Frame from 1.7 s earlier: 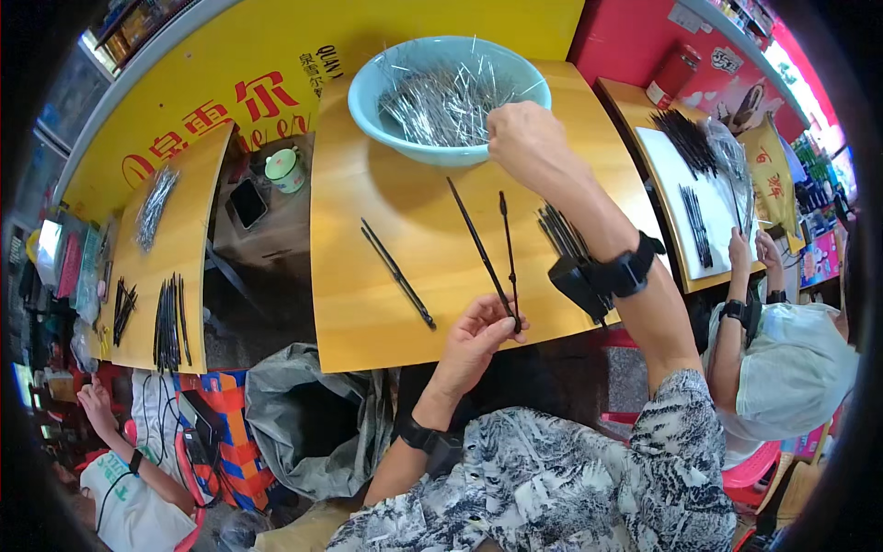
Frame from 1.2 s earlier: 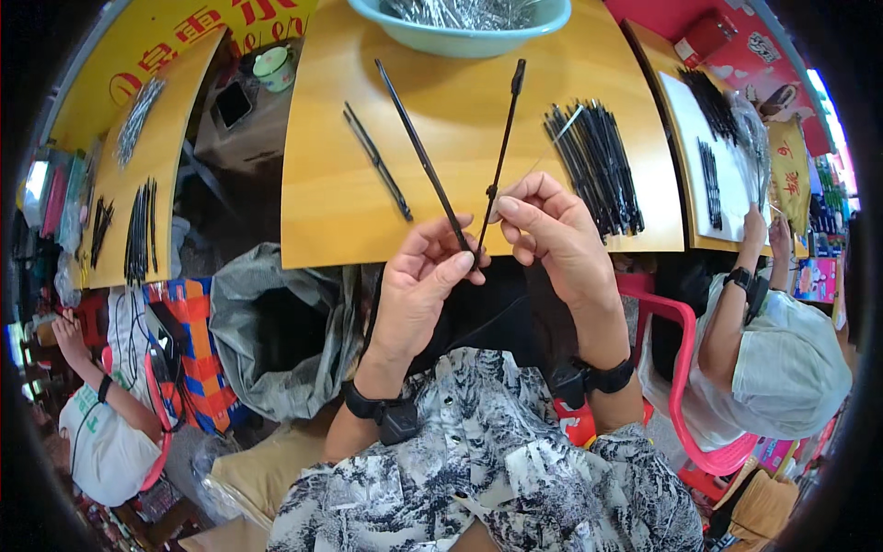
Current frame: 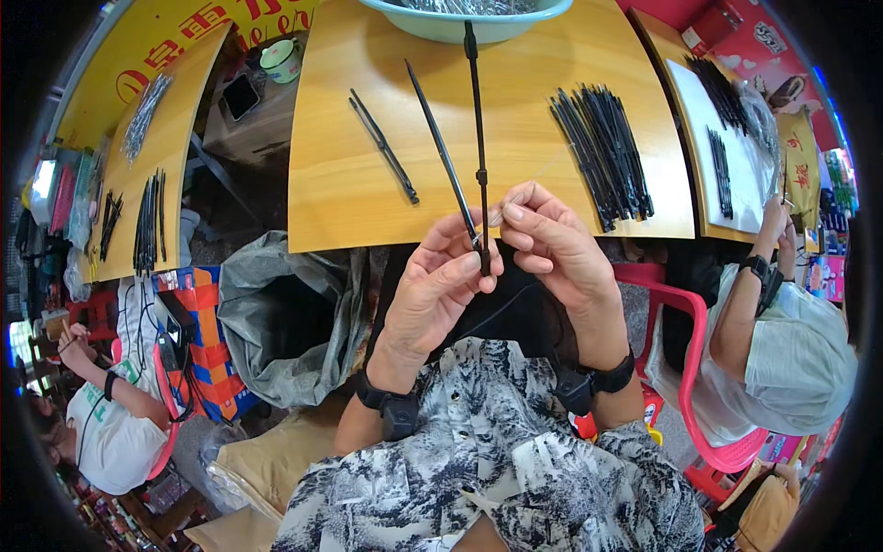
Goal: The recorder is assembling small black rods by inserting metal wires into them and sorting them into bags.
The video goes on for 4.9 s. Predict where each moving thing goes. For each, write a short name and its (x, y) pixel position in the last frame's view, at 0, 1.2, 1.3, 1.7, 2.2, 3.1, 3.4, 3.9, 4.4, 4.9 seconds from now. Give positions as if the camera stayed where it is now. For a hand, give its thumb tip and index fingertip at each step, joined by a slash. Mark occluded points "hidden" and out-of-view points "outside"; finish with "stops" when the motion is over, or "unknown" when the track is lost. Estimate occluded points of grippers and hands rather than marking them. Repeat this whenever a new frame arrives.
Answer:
hinged black rod: (466, 166) (481, 171) (482, 168) (499, 181) (521, 191) (516, 194) (510, 193) (515, 170) hidden hidden
thin metal wire: hidden (500, 215) (500, 214) (532, 163) (547, 185) (537, 174) (532, 175) hidden hidden hidden
left hand: (470, 258)/(478, 212) (477, 258)/(481, 215) (476, 256)/(480, 217) (467, 243)/(469, 231) (478, 237)/(479, 231) (492, 227)/(494, 220) (491, 225)/(494, 220) (507, 222)/(513, 217) (472, 239)/(490, 237) (431, 247)/(448, 245)
right hand: (522, 206)/(515, 204) (517, 201)/(514, 197) (518, 200)/(516, 199) (526, 201)/(513, 202) (542, 188)/(529, 189) (529, 198)/(523, 197) (521, 199)/(521, 199) (526, 191)/(520, 176) (593, 158)/(606, 146) (425, 188)/(438, 176)

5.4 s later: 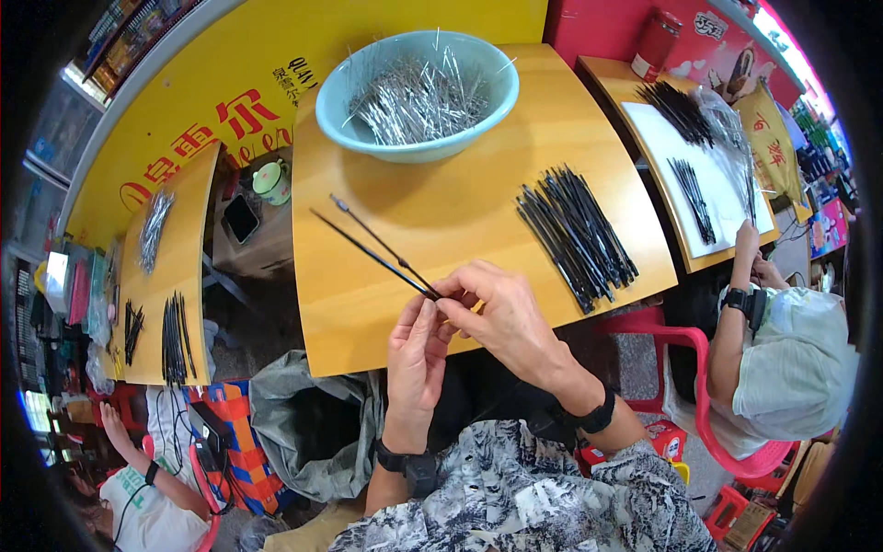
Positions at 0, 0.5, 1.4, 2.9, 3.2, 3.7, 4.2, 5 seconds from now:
hinged black rod: (384, 254) (408, 242) (422, 233) (459, 267) (462, 286) (469, 315) stops
thin metal wire: hidden hidden hidden hidden (517, 266) (510, 300) (507, 303) (514, 293)
left hand: (425, 306)/(433, 286) (442, 289)/(452, 273) (449, 289)/(463, 274) (467, 321)/(468, 291) (458, 346)/(453, 305) (465, 368)/(456, 323) (468, 377)/(463, 333) (459, 361)/(462, 350)
right hand: (449, 306)/(448, 295) (436, 137)/(437, 130) (436, 114)/(435, 111) (527, 210)/(530, 205) (502, 293)/(495, 286) (493, 332)/(487, 326) (493, 336)/(486, 332) (528, 319)/(502, 311)

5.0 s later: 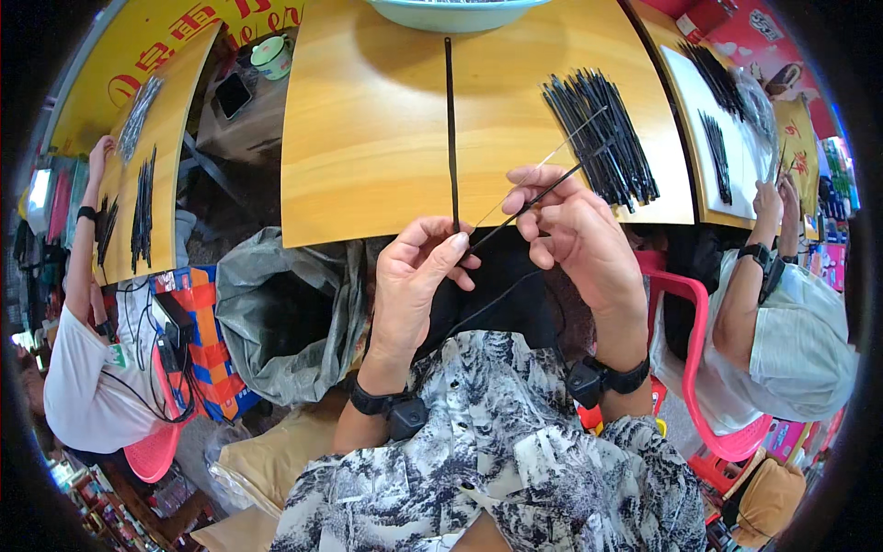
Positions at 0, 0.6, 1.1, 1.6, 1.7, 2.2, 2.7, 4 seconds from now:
hinged black rod: (487, 182) (502, 191) (503, 190) (539, 151) (534, 155) hidden hidden hidden
small bundle of black rods: (602, 139) (602, 139) (602, 139) (602, 139) (602, 139) (598, 131) (549, 136) (464, 109)
left hand: (460, 238)/(464, 228) (484, 230)/(485, 225) (487, 222)/(494, 214) (541, 188)/(537, 188) (543, 180)/(535, 183) (553, 134)/(526, 128) (531, 167)/(503, 120) (441, 111)/(459, 83)
right hand: (549, 198)/(521, 184) (535, 193)/(518, 187) (525, 199)/(517, 190) (556, 165)/(552, 159) (592, 149)/(595, 141) (588, 166)/(598, 155) (551, 218)/(532, 224) (439, 121)/(451, 89)

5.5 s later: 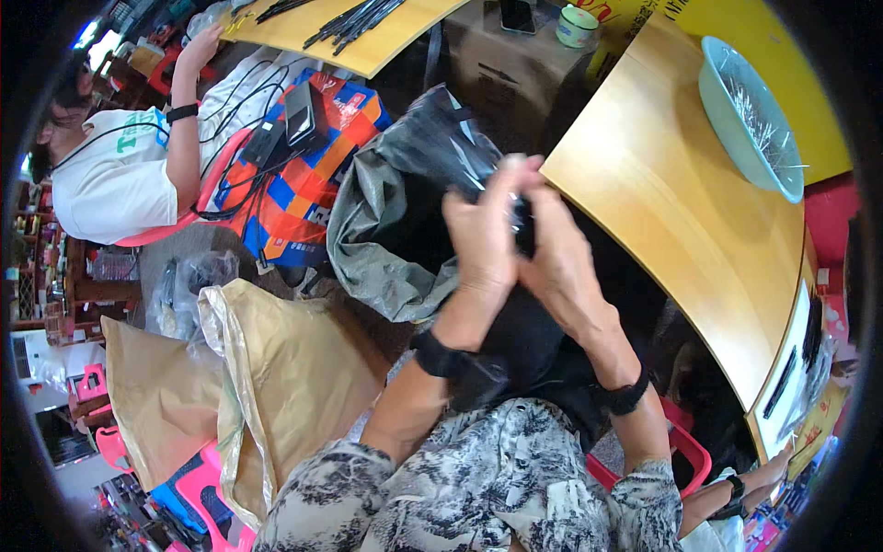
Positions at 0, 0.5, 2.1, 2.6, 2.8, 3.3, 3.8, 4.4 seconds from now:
small bundle of black rods: (476, 172) (452, 227) hidden hidden hidden hidden hidden hidden
gray-lined woven sack: (407, 221) (422, 220) (421, 243) (412, 242) (408, 237) (403, 243) (403, 245) (406, 203)
left hand: (518, 163)/(521, 166) (454, 226)/(455, 215) unknown
right hand: (509, 252)/(525, 183) (476, 242)/(511, 171) (521, 219)/(530, 208) (490, 282)/(500, 251) (484, 279)/(493, 248) (477, 291)/(479, 257) (481, 272)/(489, 246) (474, 227)/(483, 178)

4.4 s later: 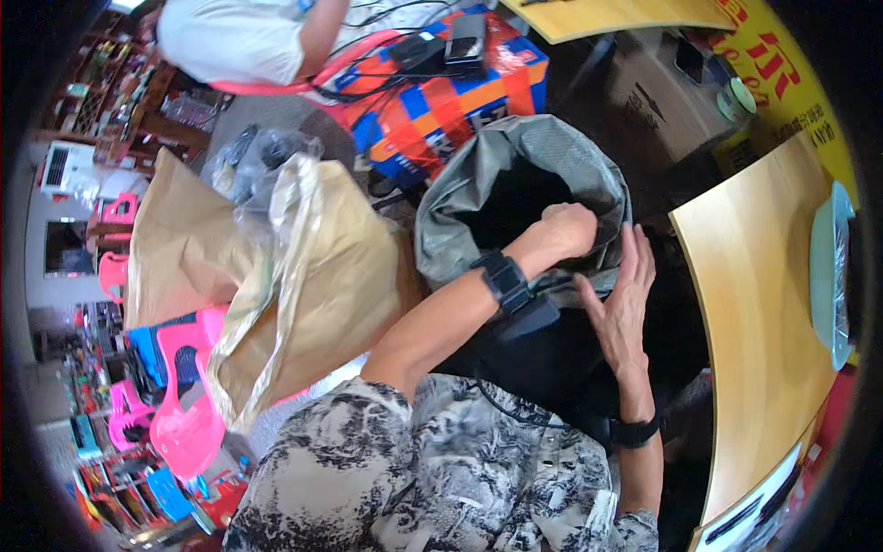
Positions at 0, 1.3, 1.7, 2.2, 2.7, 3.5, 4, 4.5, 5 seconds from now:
beige woven sack: (315, 283) (291, 301) (356, 291) (362, 298) stops
thick bundle of black rods: hidden hidden hidden hidden hidden (351, 313) (358, 309) (372, 310) (371, 312)
left hand: (585, 236)/(575, 236) (280, 265)/(256, 230) (384, 346)/(395, 351) (365, 328)/(371, 328) (367, 326)/(374, 324) (325, 314)/(353, 303) (322, 308)/(358, 301) (331, 307)/(363, 304) (335, 281)/(372, 283)
right hand: (587, 277)/(634, 224) (348, 379)/(375, 347) (400, 297)/(400, 267) (383, 247)/(392, 243) (377, 256)/(385, 234) (374, 318)/(349, 275) (361, 261)/(371, 253) (357, 271)/(365, 277) (362, 265)/(376, 278)

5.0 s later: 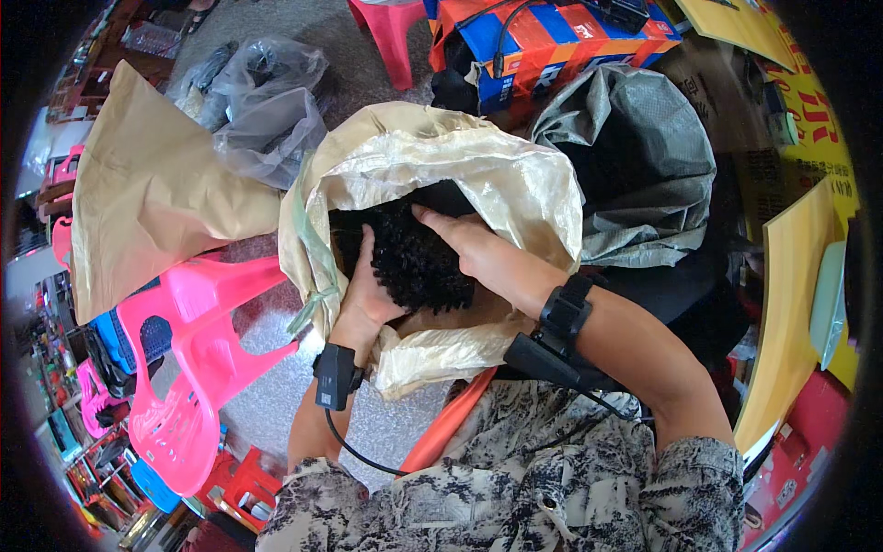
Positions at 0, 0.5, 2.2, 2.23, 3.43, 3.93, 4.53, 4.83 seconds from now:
thick bundle of black rods: (419, 262) (441, 259) (456, 278) (457, 279) (456, 287) (437, 300) (435, 381) (615, 430)
left hand: (373, 224)/(422, 227) (403, 226)/(436, 231) (429, 235)/(447, 246) (431, 236)/(449, 247) (446, 245)/(460, 255) (406, 263)/(427, 266) (389, 441)/(350, 342) outside/(407, 374)
right hand: (417, 205)/(420, 221) (435, 216)/(427, 224) (458, 256)/(452, 247) (460, 261)/(452, 248) (466, 259)/(450, 251) (437, 265)/(458, 239) (441, 458)/(480, 293) outside/(670, 291)

